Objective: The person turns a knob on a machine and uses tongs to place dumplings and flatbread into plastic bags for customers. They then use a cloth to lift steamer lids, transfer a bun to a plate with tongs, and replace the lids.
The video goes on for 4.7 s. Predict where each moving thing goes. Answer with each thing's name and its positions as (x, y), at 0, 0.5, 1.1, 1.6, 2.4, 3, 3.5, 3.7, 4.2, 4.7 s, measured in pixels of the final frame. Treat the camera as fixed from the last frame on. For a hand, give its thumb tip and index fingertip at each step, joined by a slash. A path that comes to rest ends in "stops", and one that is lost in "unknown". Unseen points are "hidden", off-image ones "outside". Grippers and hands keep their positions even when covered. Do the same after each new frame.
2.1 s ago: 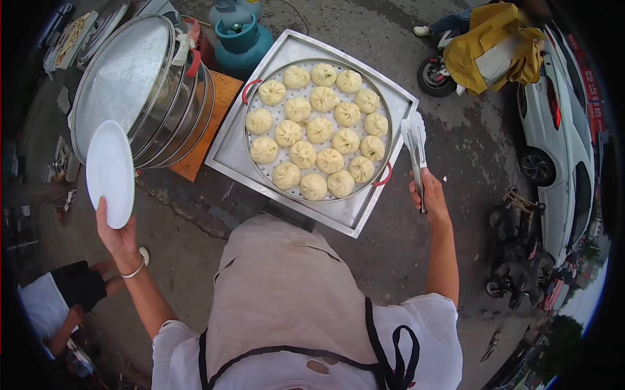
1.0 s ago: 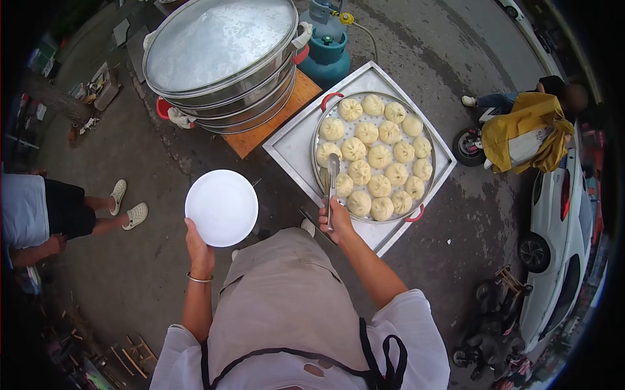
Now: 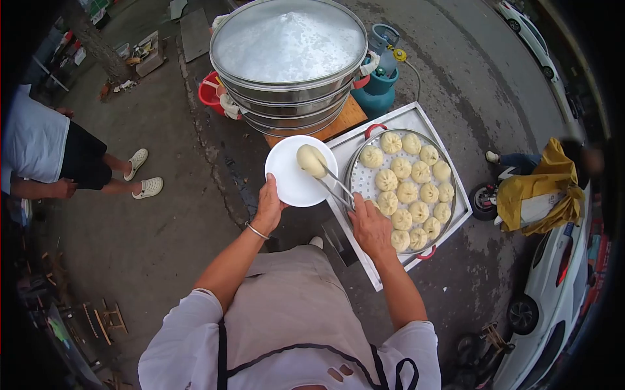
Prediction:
white plate: (299, 173) (220, 160) (90, 156) (66, 115) hidden hidden hidden hidden hidden hidden
metal tongs: (331, 181) (276, 180) (410, 245) (425, 160) (386, 66) (396, 49) (507, 156) (515, 225) (481, 254) (480, 253)
steamed bun: (311, 160) (218, 157) (87, 154) (63, 113) hidden hidden hidden hidden hidden hidden
steel steamer tier with conical lid: (288, 47) (288, 47) (288, 47) (288, 47) (278, 43) (285, 34) (387, 89) (427, 154) (420, 185) (419, 184)
steel steamer tier with red handles: (291, 105) (291, 105) (291, 105) (291, 105) (246, 107) (298, 138) (346, 170) (364, 183) (359, 208) (357, 214)
left hand: (268, 174)/(285, 175) (191, 179)/(209, 167) (79, 175)/(86, 168) (70, 134)/(72, 134) (218, 12)/(228, 19) outside/(231, 1) (330, 9)/(335, 18) (381, 67)/(387, 73) (391, 110)/(392, 112) (392, 108)/(392, 111)
right hand: (353, 214)/(359, 194) (314, 204)/(313, 173) (378, 247)/(377, 252) (396, 167)/(395, 170) (379, 57)/(370, 64) (380, 56)/(378, 57) (491, 163)/(482, 159) (498, 234)/(490, 227) (472, 256)/(465, 252) (471, 255)/(464, 252)

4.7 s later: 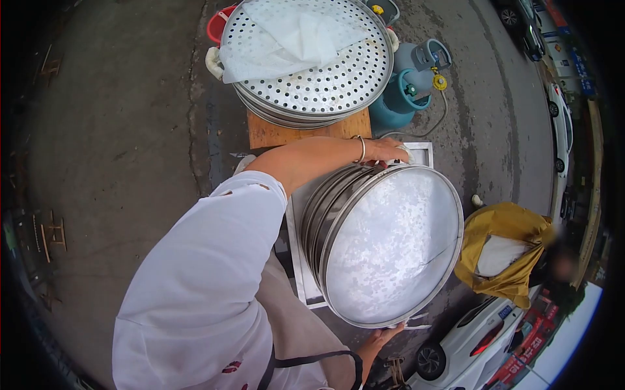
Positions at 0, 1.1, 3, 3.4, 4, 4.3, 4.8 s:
metal tongs: (414, 324) outside hidden hidden hidden hidden hidden
steel steamer tier with red handles: (315, 230) (332, 217) stops
left hand: (410, 162)/(407, 160) (64, 69)/(67, 64) outside outside outside outside outside
right hand: (405, 323)/(400, 313) (413, 377)/(418, 357) unknown

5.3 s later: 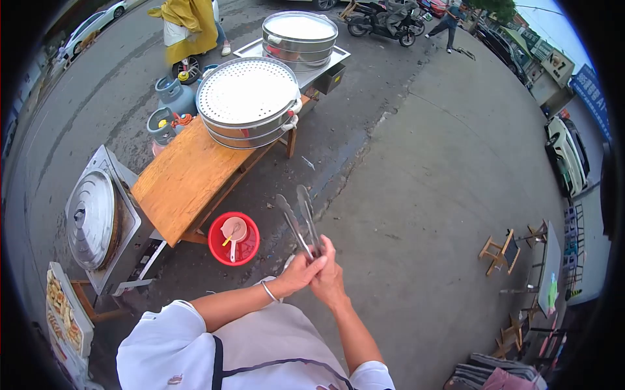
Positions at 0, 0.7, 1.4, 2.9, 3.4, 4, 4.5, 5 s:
metal tongs: (301, 224) (275, 111) (288, 48) (263, 28) (267, 23) (272, 18) outside (275, 8)
steel steamer tier with conical lid: (300, 30) (300, 30) (300, 30) (300, 27) (302, 28) (304, 28) (311, 15) (307, 21)
left hand: (323, 261)/(327, 253) (297, 116)/(299, 121) (307, 53)/(305, 56) (278, 33)/(271, 37) unknown
right hand: (306, 267)/(326, 237) (387, 89)/(387, 91) (361, 33)/(362, 35) (320, 11)/(322, 14) unknown

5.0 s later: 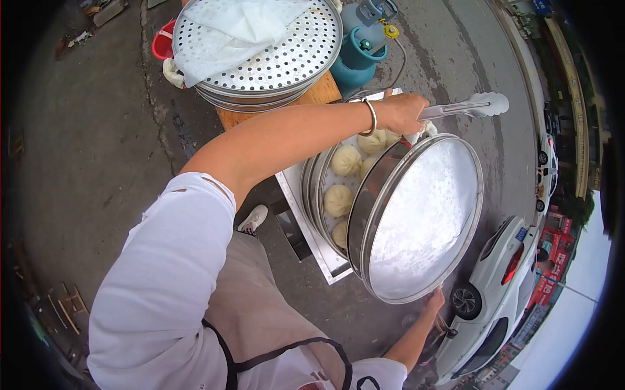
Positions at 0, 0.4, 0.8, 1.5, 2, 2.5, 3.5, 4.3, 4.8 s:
metal tongs: (459, 108) (430, 95) (428, 103) (374, 41) (357, 51) (365, 59) (214, 122) (90, 20) hidden
steel steamer tier with conical lid: (420, 219) (406, 209) (400, 212) (401, 187) (390, 179) (378, 173) (377, 150) stops
left hand: (420, 130)/(420, 118) (396, 121)/(395, 110) (394, 127)/(394, 116) (355, 79)/(351, 75) (334, 81)/(336, 74) (339, 84)/(339, 79) (227, 166)/(236, 159) (59, 166)/(67, 162) (45, 70)/(49, 77)
right hand: (438, 286)/(433, 287) (428, 275)/(423, 276) (421, 276)/(415, 278) (455, 271)/(447, 271) (448, 264)/(444, 262) (437, 252)/(439, 250) (254, 240)/(276, 199) (75, 53)/(80, 44) unknown

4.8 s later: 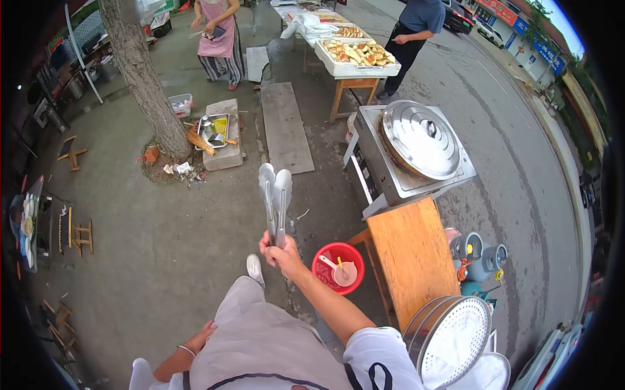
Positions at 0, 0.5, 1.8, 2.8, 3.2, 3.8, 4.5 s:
metal tongs: (275, 207) (345, 115) (350, 44) (373, 46) (362, 46) stops
left hand: (216, 326)/(219, 326) (215, 161)/(219, 159) (283, 39)/(283, 41) (295, 47)/(294, 49) (279, 62)/(277, 64) (297, 54)/(295, 57) (291, 54)/(289, 56)
right hand: (267, 249)/(269, 241) (327, 130)/(331, 128) (343, 45)/(349, 48) (369, 48)/(374, 51) (360, 46)/(360, 47) (354, 45)/(353, 46) (353, 45)/(353, 47)

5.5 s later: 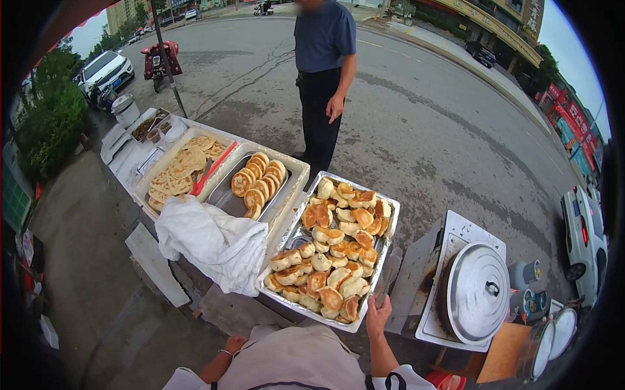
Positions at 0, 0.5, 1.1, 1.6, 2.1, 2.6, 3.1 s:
metal tongs: (387, 276) (387, 276) (387, 278) (386, 280) (367, 257) (206, 206) (195, 183)
left hand: (246, 340)/(245, 341) (247, 340)/(245, 341) (247, 342)/(246, 342) (248, 343)/(246, 343) (222, 353)/(228, 350) (143, 297)/(152, 300) (137, 273)/(144, 276)

